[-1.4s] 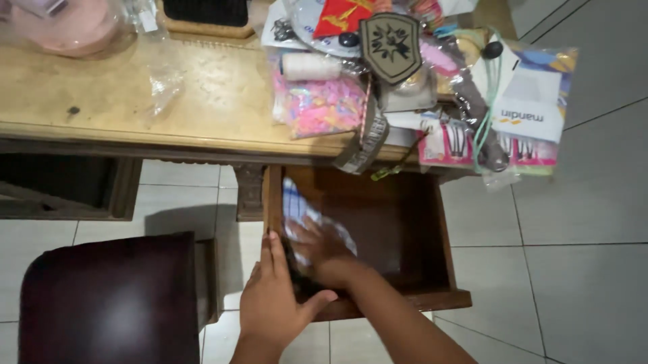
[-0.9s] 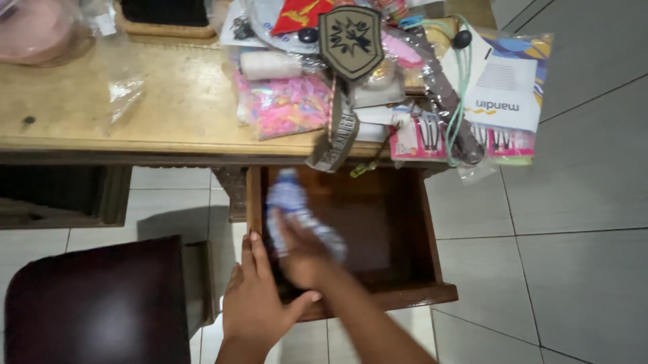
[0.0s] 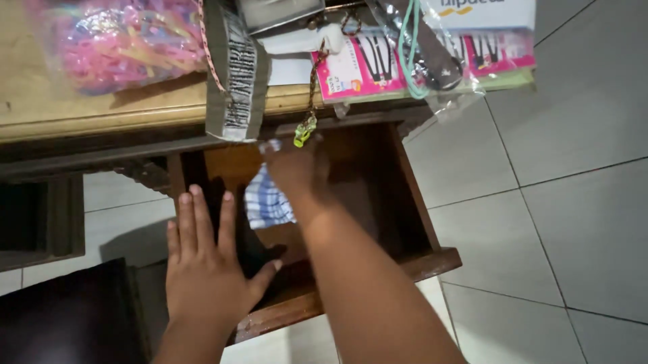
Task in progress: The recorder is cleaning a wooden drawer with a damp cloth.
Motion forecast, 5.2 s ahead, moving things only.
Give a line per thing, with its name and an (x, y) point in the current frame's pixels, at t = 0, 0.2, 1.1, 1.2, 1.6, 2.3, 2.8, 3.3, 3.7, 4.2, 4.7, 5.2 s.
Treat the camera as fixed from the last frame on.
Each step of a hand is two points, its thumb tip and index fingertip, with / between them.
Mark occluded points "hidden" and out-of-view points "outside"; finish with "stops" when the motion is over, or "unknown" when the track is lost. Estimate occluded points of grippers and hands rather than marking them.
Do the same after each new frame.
blue and white checkered cloth: (273, 192) (304, 201) (327, 190) (342, 193) (342, 190) (342, 307) (344, 320) (285, 327) (372, 293) (139, 358) (185, 330) (309, 327)
left hand: (275, 261)/(224, 190) (284, 286)/(232, 214) (329, 268)/(295, 227) (332, 267)/(297, 219) (310, 264)/(278, 217) (292, 341)/(245, 279) outside/(243, 289) (272, 332)/(246, 274) outside/(204, 316) outside/(130, 352) outside outside/(110, 334)
right hand: (265, 158)/(277, 150) (298, 176)/(327, 148) (304, 190)/(300, 160) (307, 157)/(314, 139) (335, 174)/(348, 157) (331, 292)/(333, 287) (356, 306)/(367, 308) (290, 336)/(301, 329) (374, 311)/(383, 291) (101, 284)/(123, 282) outside/(148, 356) outside/(288, 346)

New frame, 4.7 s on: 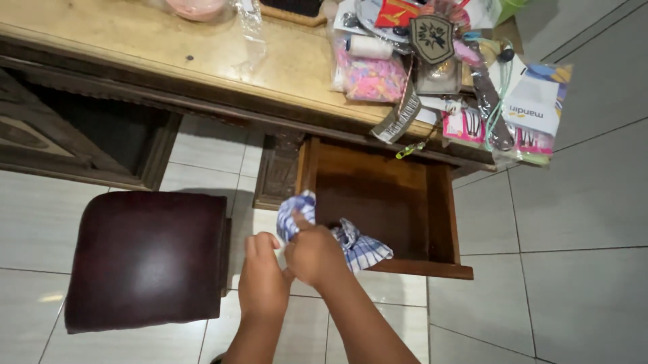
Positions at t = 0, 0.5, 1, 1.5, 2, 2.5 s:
blue and white checkered cloth: (326, 235) (410, 247) (442, 219) (394, 201) (358, 233) (368, 259)
left hand: (294, 266)/(277, 243) (310, 268)/(299, 217) (339, 270)/(344, 220) (354, 278)/(347, 212) (360, 282)/(338, 206) (339, 264)/(344, 246)
right hand: (291, 247)/(295, 248) (395, 270)/(393, 257) (451, 213)/(464, 209) (375, 219)/(383, 195) (348, 242)/(343, 242) (372, 283)/(375, 224)

